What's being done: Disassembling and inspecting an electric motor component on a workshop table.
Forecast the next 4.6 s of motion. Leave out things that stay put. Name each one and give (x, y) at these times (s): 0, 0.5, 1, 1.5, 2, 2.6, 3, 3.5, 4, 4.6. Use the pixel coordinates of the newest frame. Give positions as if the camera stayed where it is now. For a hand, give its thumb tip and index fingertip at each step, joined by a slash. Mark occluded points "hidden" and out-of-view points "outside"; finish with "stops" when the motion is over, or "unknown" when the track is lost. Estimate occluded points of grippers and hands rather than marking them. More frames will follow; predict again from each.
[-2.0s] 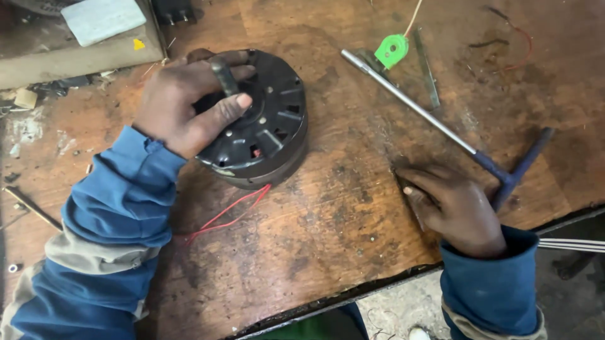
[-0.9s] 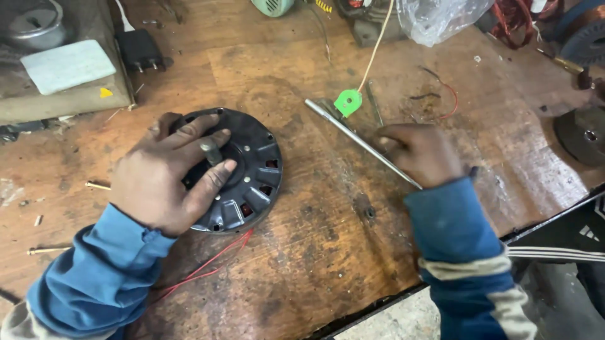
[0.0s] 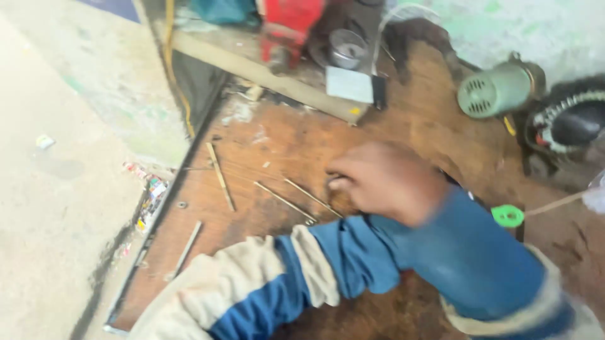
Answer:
black electric motor: (454, 192) (441, 188) (417, 203) (438, 208) (436, 204) (440, 204) stops
long brass bolt: (312, 196) (362, 209) (421, 224) (494, 242) (492, 228) (491, 238) (495, 238) (496, 237) (472, 238) (466, 240)
left hand: (428, 194)/(426, 167) (437, 199)/(429, 177) (444, 206)/(431, 190) (452, 208)/(445, 185) (450, 206)/(446, 181) (451, 206)/(447, 180) (454, 206)/(447, 181) stops
right hand: (352, 189)/(341, 170) (313, 181)/(298, 167) unknown

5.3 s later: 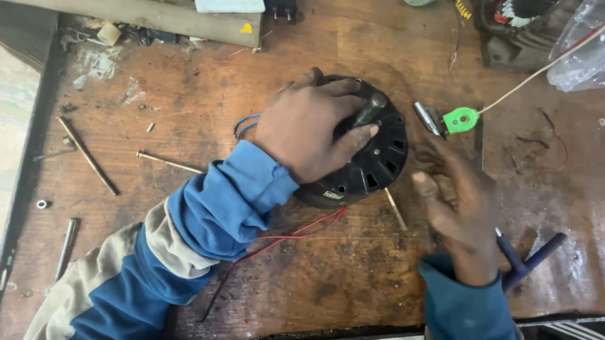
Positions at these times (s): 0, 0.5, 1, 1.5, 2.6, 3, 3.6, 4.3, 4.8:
black electric motor: (348, 142) (348, 146) (347, 144) (354, 143) (347, 142) (347, 141) (352, 144) (355, 148) (357, 152)
left hand: (367, 131)/(361, 104) (381, 140)/(372, 118) (379, 141)/(363, 121) (376, 143)/(363, 124) (371, 143)/(359, 122) (369, 142)/(356, 123) (375, 140)/(355, 131) (375, 148)/(360, 131) (375, 155)/(364, 132)
right hand: (415, 169)/(428, 138) (397, 194)/(398, 175) (375, 215)/(383, 190) (345, 235)/(357, 197) (377, 220)/(384, 185) (365, 228)/(382, 183) (348, 245)/(380, 192) (367, 245)/(375, 202) (348, 254)/(360, 207)

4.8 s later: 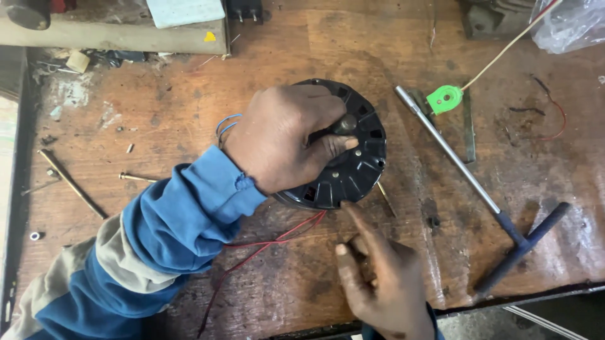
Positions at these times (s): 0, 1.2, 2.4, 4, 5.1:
long brass bolt: (386, 198) hidden (403, 182) (336, 207) hidden
left hand: (346, 146)/(331, 124) (349, 144)/(329, 124) (348, 143)/(327, 127) (348, 151)/(333, 128) (332, 196)/(359, 155)
right hand: (337, 249)/(344, 200) (372, 189)/(390, 160) (395, 193)/(483, 120) (357, 209)/(372, 189) unknown

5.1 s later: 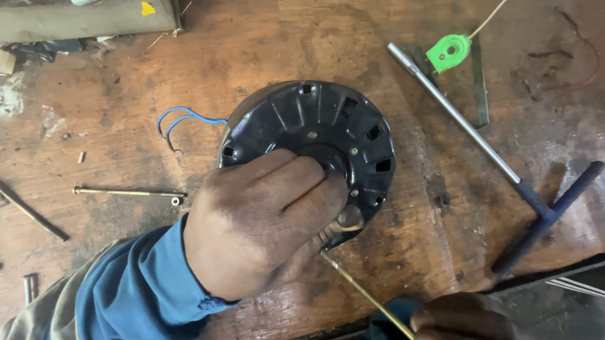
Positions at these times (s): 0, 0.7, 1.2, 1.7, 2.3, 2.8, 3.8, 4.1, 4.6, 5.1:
black electric motor: (307, 162) (302, 178) (303, 175) (298, 182) (297, 182) (296, 187) (301, 194) stops
long brass bolt: hidden hidden (436, 269) (408, 253) (392, 249) (419, 271) (424, 228) (434, 223) (380, 210) (381, 219)
left hand: (312, 234)/(341, 184) (314, 233)/(329, 195) (326, 226)/(311, 193) (321, 248)/(318, 212) (296, 257)/(325, 214) (300, 254)/(323, 222) (326, 300)/(340, 282) (334, 313)/(344, 294) (339, 310)/(338, 297) (339, 313)/(339, 301)

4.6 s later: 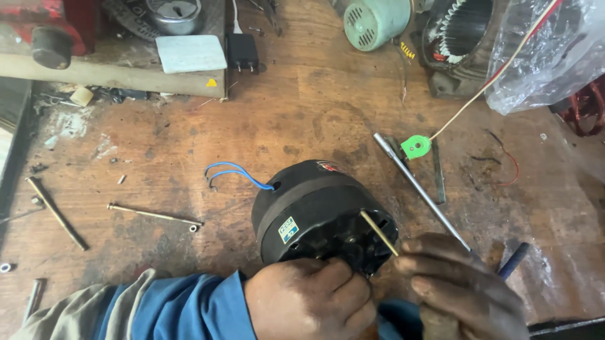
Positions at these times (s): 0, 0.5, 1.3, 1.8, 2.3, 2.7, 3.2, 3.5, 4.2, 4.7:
black electric motor: (323, 219) (324, 222) (329, 224) (324, 223) (320, 209) (312, 196) (305, 194) (301, 189) stops
long brass bolt: (382, 235) (388, 242) (416, 261) (424, 255) (471, 283) (395, 269) (341, 263) (318, 242) (436, 232) (421, 201)
left hand: (346, 315)/(348, 300) (346, 318)/(348, 305) (356, 320)/(346, 310) (351, 321)/(352, 304) (323, 244)/(333, 224) (332, 203)/(319, 188) (329, 196)/(313, 183) (321, 178)/(303, 165) (316, 174)/(299, 159) (266, 128)/(291, 140)
right hand: (422, 305)/(417, 287) (446, 305)/(432, 276) (439, 270)/(439, 255) (470, 277)/(480, 252) (499, 295)/(491, 277) (409, 293)/(422, 261) (382, 259)/(389, 234) (329, 232)/(329, 194) (454, 217)/(474, 192) (347, 222)/(356, 193)

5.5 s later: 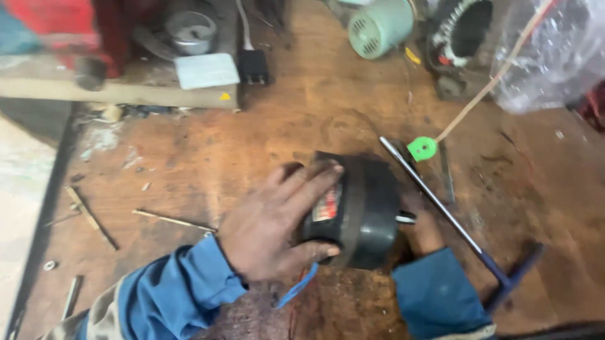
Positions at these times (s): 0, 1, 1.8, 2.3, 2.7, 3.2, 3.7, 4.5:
left hand: (329, 247)/(335, 165) (338, 231)/(329, 164) (330, 222)/(328, 165) (345, 228)/(338, 171) (287, 178)/(295, 122) (307, 222)/(303, 207) (308, 216)/(298, 210) (342, 237)/(313, 179)
right hand: (381, 182)/(367, 167) (393, 194)/(386, 152) (388, 240)/(407, 198) (364, 264)/(386, 203) (379, 256)/(394, 196) (383, 256)/(389, 206) (369, 265)/(379, 216) (339, 258)/(383, 208)

